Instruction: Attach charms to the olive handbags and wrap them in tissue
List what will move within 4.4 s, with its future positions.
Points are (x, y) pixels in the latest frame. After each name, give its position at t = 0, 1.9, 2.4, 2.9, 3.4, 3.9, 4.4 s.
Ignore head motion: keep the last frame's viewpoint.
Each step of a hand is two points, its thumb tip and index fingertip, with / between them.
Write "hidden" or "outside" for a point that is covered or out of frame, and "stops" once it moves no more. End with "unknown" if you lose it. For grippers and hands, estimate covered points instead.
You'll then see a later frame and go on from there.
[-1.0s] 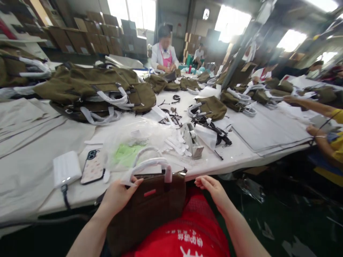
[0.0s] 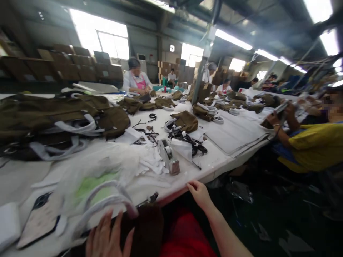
olive handbag with white-wrapped handles: hidden hidden hidden (125, 219) outside stops
charm with metal ring and dark cord: hidden hidden hidden (156, 120) (147, 238) (148, 232) (150, 224)

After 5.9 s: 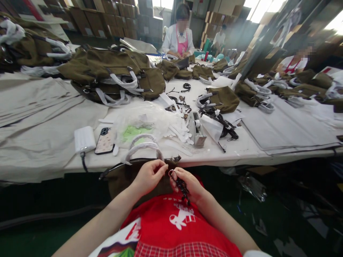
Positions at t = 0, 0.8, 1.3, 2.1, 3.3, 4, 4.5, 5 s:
olive handbag with white-wrapped handles: (131, 178) (142, 183) (139, 186) (146, 183) (128, 181) stops
charm with metal ring and dark cord: (180, 186) (166, 177) (166, 179) (164, 174) hidden hidden hidden hidden
left hand: (167, 166)/(165, 171) (162, 150)/(157, 154) (160, 158)/(157, 163) (155, 154)/(153, 156) (191, 159)/(186, 144) (194, 161)/(196, 144) unknown
right hand: (175, 172)/(176, 179) (160, 167)/(161, 172) (161, 166)/(161, 168) (164, 166)/(164, 168) (205, 155)/(204, 155) (229, 155)/(228, 157) (216, 163)/(214, 160) (172, 180)/(170, 180)

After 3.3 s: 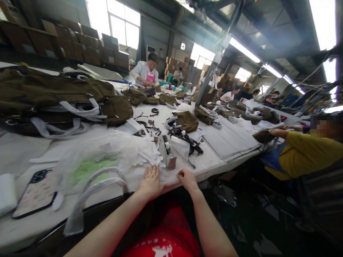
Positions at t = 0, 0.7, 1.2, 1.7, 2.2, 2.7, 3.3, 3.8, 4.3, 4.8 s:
charm with metal ring and dark cord: hidden hidden hidden hidden (131, 215) (134, 215) (126, 223) (123, 223) (126, 223) (129, 217)
left hand: (165, 184)/(159, 168) (168, 186)/(167, 167) unknown
right hand: (178, 175)/(178, 176) (196, 171)/(196, 174) (187, 182)/(185, 179) (145, 218)/(143, 218) (145, 205)/(140, 209) (140, 210)/(135, 212) (138, 214)/(134, 217) (141, 209)/(140, 216) (138, 211)/(137, 216) (136, 215)/(135, 220)

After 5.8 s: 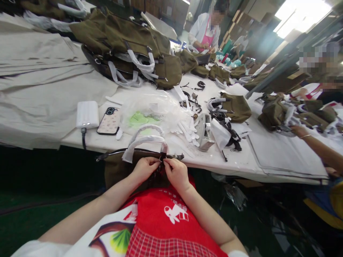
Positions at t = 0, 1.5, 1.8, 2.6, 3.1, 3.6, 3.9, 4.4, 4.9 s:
left hand: (162, 163)/(163, 165) (164, 163)/(167, 162) (162, 157)/(162, 160) (166, 167)/(166, 172) (164, 167)/(165, 172) (164, 167)/(164, 172) (165, 166)/(165, 171) (167, 160)/(166, 166) (168, 158)/(165, 163)
right hand: (166, 162)/(162, 161) (167, 161)/(165, 163) (168, 169)/(169, 166) (170, 169)/(168, 168) (168, 170)/(165, 168) (166, 170)/(164, 168) (166, 168)/(167, 168) stops

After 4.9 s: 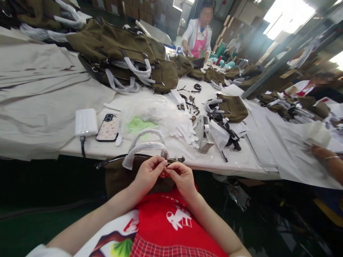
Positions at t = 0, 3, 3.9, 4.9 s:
charm with metal ring and dark cord: (165, 168) hidden (161, 177) (165, 191)
white tissue sheet: (219, 135) (177, 188) (124, 198) (150, 203)
right hand: (167, 171)/(168, 170) (197, 186)/(192, 183) (162, 180)/(166, 175) (166, 183)/(169, 175)

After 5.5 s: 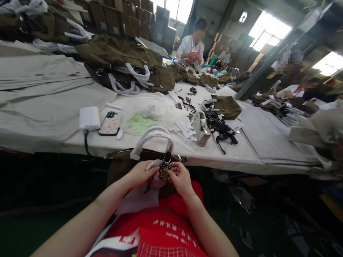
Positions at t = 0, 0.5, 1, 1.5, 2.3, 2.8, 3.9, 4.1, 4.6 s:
charm with metal ring and dark cord: (163, 172) (164, 174) (165, 175) (164, 167) (153, 168) (152, 170) (151, 176) (151, 178) hidden
white tissue sheet: (142, 191) (147, 192) (150, 190) (155, 187) (148, 181) (147, 183) (147, 187) (147, 187) (140, 187)
left hand: (160, 167)/(161, 166) (164, 172)/(161, 169) (165, 166)/(165, 168) (162, 167)/(164, 161) (155, 159)/(155, 157) (153, 160)/(155, 157) (153, 162)/(157, 160) (155, 165)/(159, 160) (154, 165)/(157, 161)
right hand: (167, 170)/(170, 166) (163, 169)/(165, 169) (164, 172)/(164, 169) (161, 171)/(159, 167) (166, 160)/(173, 164) (158, 163)/(160, 169) (149, 161)/(153, 166) (152, 159)/(151, 164) (151, 163)/(149, 164)

